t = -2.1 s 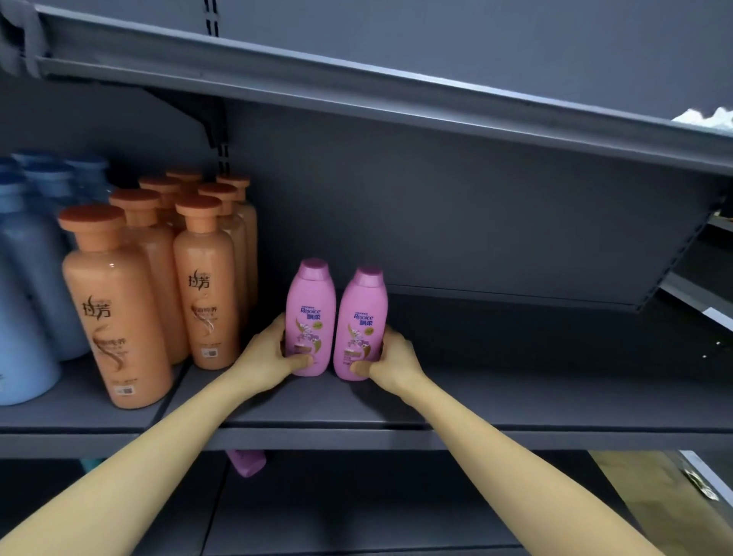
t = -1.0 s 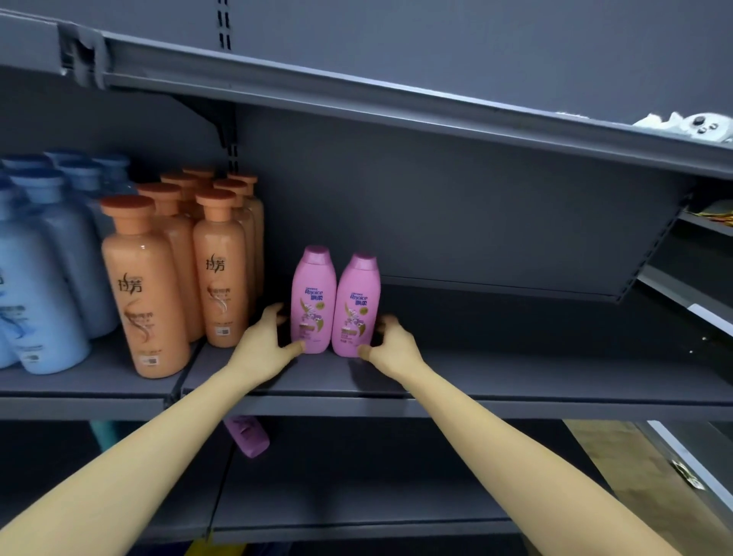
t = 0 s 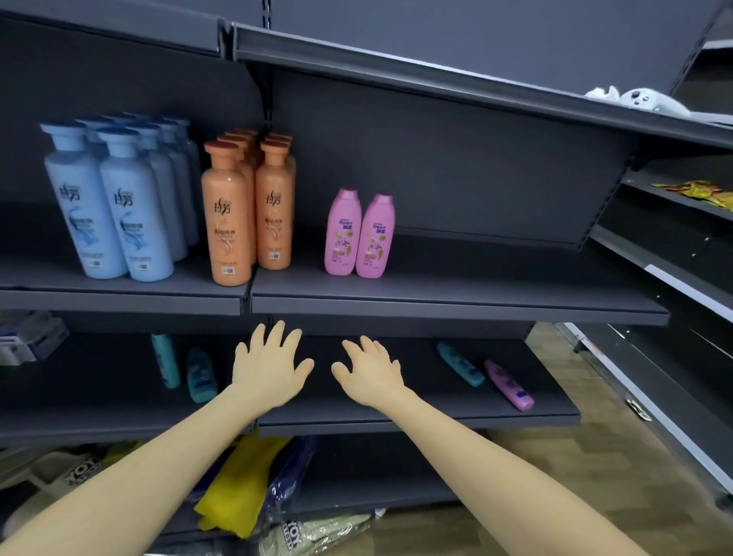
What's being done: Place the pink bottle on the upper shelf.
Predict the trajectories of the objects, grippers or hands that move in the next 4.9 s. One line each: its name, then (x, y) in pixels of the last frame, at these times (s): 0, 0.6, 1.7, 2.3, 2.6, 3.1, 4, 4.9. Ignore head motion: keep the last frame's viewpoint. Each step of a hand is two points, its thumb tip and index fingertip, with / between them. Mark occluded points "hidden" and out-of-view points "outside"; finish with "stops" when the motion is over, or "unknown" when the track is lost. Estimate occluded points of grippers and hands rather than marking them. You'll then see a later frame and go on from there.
left hand: (310, 356)/(298, 323) (327, 376)/(313, 347) (330, 397)/(312, 376) (283, 406)/(271, 388) (273, 405)/(263, 387) (270, 396)/(263, 376) (267, 385)/(264, 363) (290, 371)/(292, 367)
right hand: (337, 362)/(346, 339) (366, 381)/(372, 360) (358, 400)/(359, 378) (298, 409)/(308, 390) (288, 407)/(298, 389) (278, 391)/(288, 376) (273, 371)/(293, 346) (304, 365)/(295, 368)

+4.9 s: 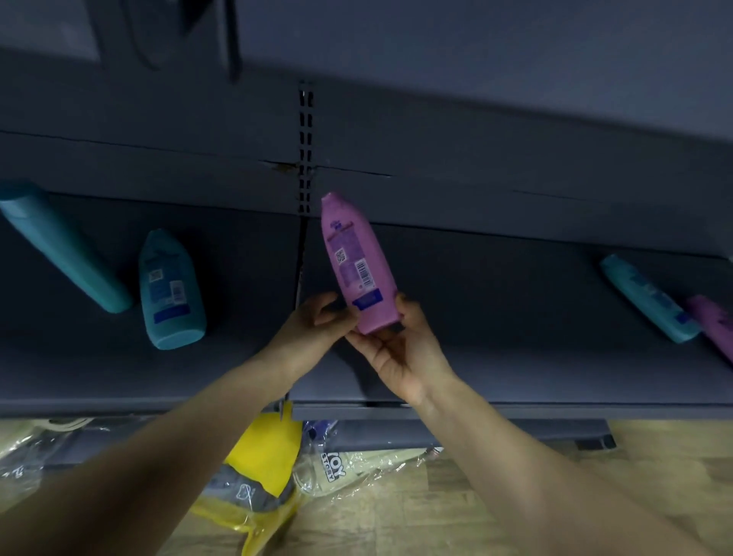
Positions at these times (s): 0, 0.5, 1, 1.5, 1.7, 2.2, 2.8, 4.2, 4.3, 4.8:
pink shampoo bottle: (359, 264) (369, 297) (372, 309) (406, 344) (419, 360) (472, 413) outside hidden hidden hidden
left hand: (357, 306)/(359, 294) (385, 306)/(383, 297) (397, 321)/(393, 311) (410, 384)/(414, 350) (423, 414)/(421, 372) (455, 453)/(456, 411) outside unknown
right hand: (385, 293)/(364, 297) (396, 338)/(387, 324) (369, 389)/(390, 330) (379, 391)/(391, 355) (379, 400)/(390, 364) (430, 464)/(446, 403) outside/(703, 465) unknown

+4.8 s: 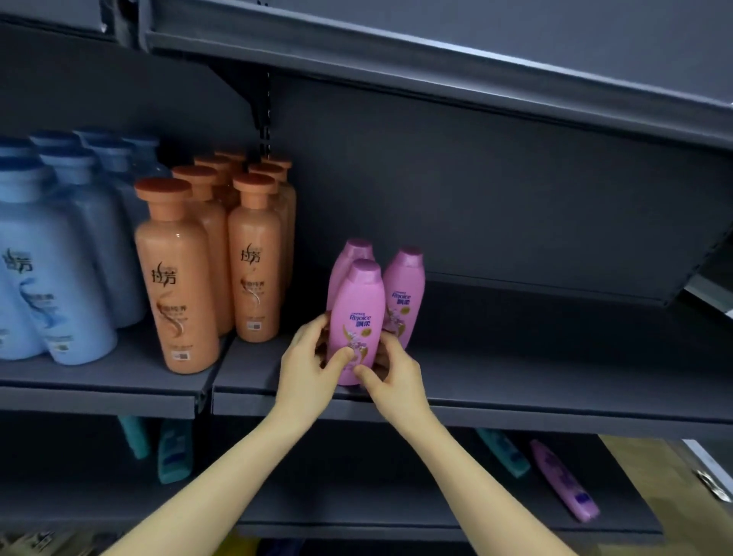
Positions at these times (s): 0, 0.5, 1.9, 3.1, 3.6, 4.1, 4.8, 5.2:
left hand: (352, 349)/(338, 312) (343, 357)/(331, 312) (338, 342)/(323, 301) (443, 495)/(407, 434) outside/(517, 493) outside/(591, 535) outside/(608, 548) outside/(659, 548)
right hand: (355, 367)/(358, 337) (353, 366)/(354, 338) (350, 353)/(357, 338) (472, 481)/(478, 433) outside/(597, 516) outside outside outside

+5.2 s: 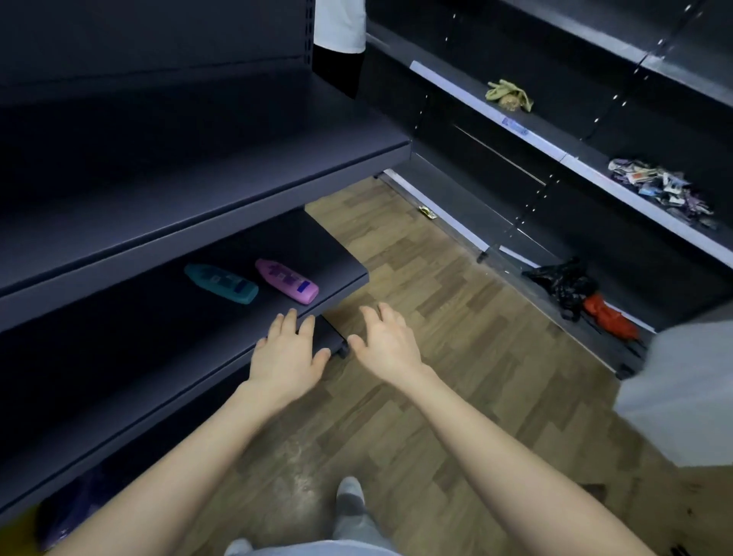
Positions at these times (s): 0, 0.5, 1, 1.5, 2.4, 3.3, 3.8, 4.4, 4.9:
pink shampoo bottle: (287, 281) (287, 281) (287, 281) (287, 281) (286, 279) (312, 287) (283, 294) (235, 371) outside
left hand: (326, 344)/(308, 309) (356, 330)/(330, 304) (348, 347)/(326, 326) (311, 330)/(292, 311) (300, 320)/(286, 299) (317, 296)/(307, 290) (299, 309)/(278, 296) (257, 396)/(227, 369) outside
right hand: (351, 331)/(363, 304) (372, 312)/(374, 285) (343, 344)/(340, 320) (313, 326)/(314, 306) (291, 295)/(298, 279) (335, 302)/(315, 295) (309, 319)/(297, 305) (256, 411)/(234, 368) outside

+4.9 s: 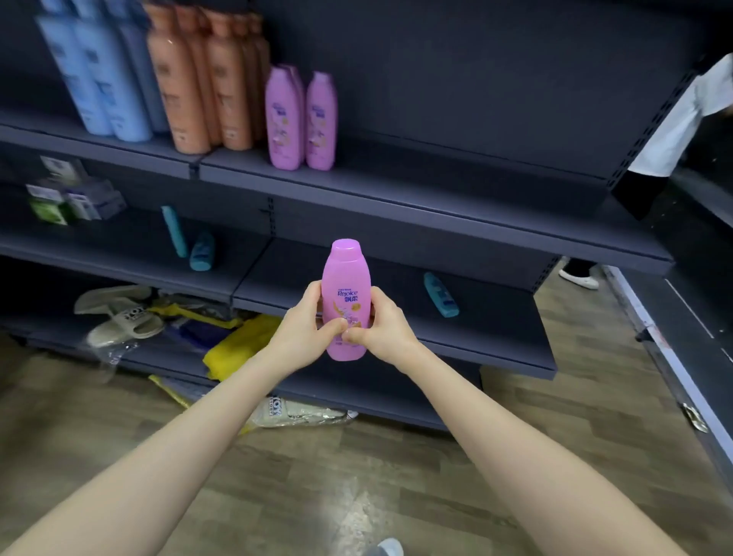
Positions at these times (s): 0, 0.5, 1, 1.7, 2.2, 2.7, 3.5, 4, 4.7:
pink shampoo bottle: (346, 300) (286, 249) (302, 176) (322, 140) (320, 127) (321, 135) (320, 134) (318, 131) (317, 129)
left hand: (345, 320)/(340, 288) (288, 270)/(281, 232) (301, 196)/(293, 163) (319, 156)/(313, 126) (319, 146)/(316, 128) (302, 155)/(303, 145) (289, 151)/(269, 117) (291, 148)/(279, 114) (292, 148)/(282, 109)
right hand: (341, 334)/(348, 298) (285, 289)/(294, 248) (296, 213)/(303, 184) (315, 177)/(322, 150) (316, 163)/(325, 140) (316, 167)/(328, 148) (318, 172)/(332, 155) (316, 168)/(333, 143) (316, 167)/(340, 133)

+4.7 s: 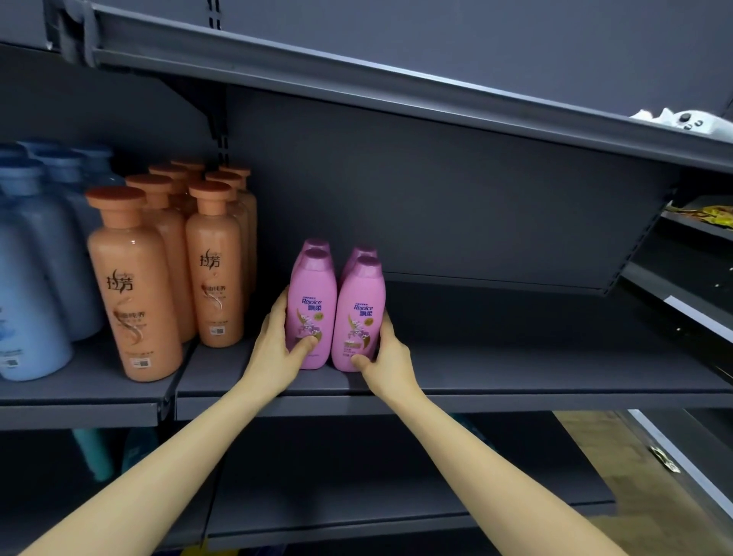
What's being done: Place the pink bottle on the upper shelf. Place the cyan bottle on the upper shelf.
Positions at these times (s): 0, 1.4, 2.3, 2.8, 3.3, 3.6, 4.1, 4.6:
left hand: (318, 338)/(292, 284) (312, 412)/(297, 367) outside outside outside outside outside (1, 542)/outside
right hand: (356, 358)/(376, 304) (356, 421)/(370, 372) outside/(385, 545) outside outside outside (44, 528)/(68, 470) (55, 515)/(84, 465)

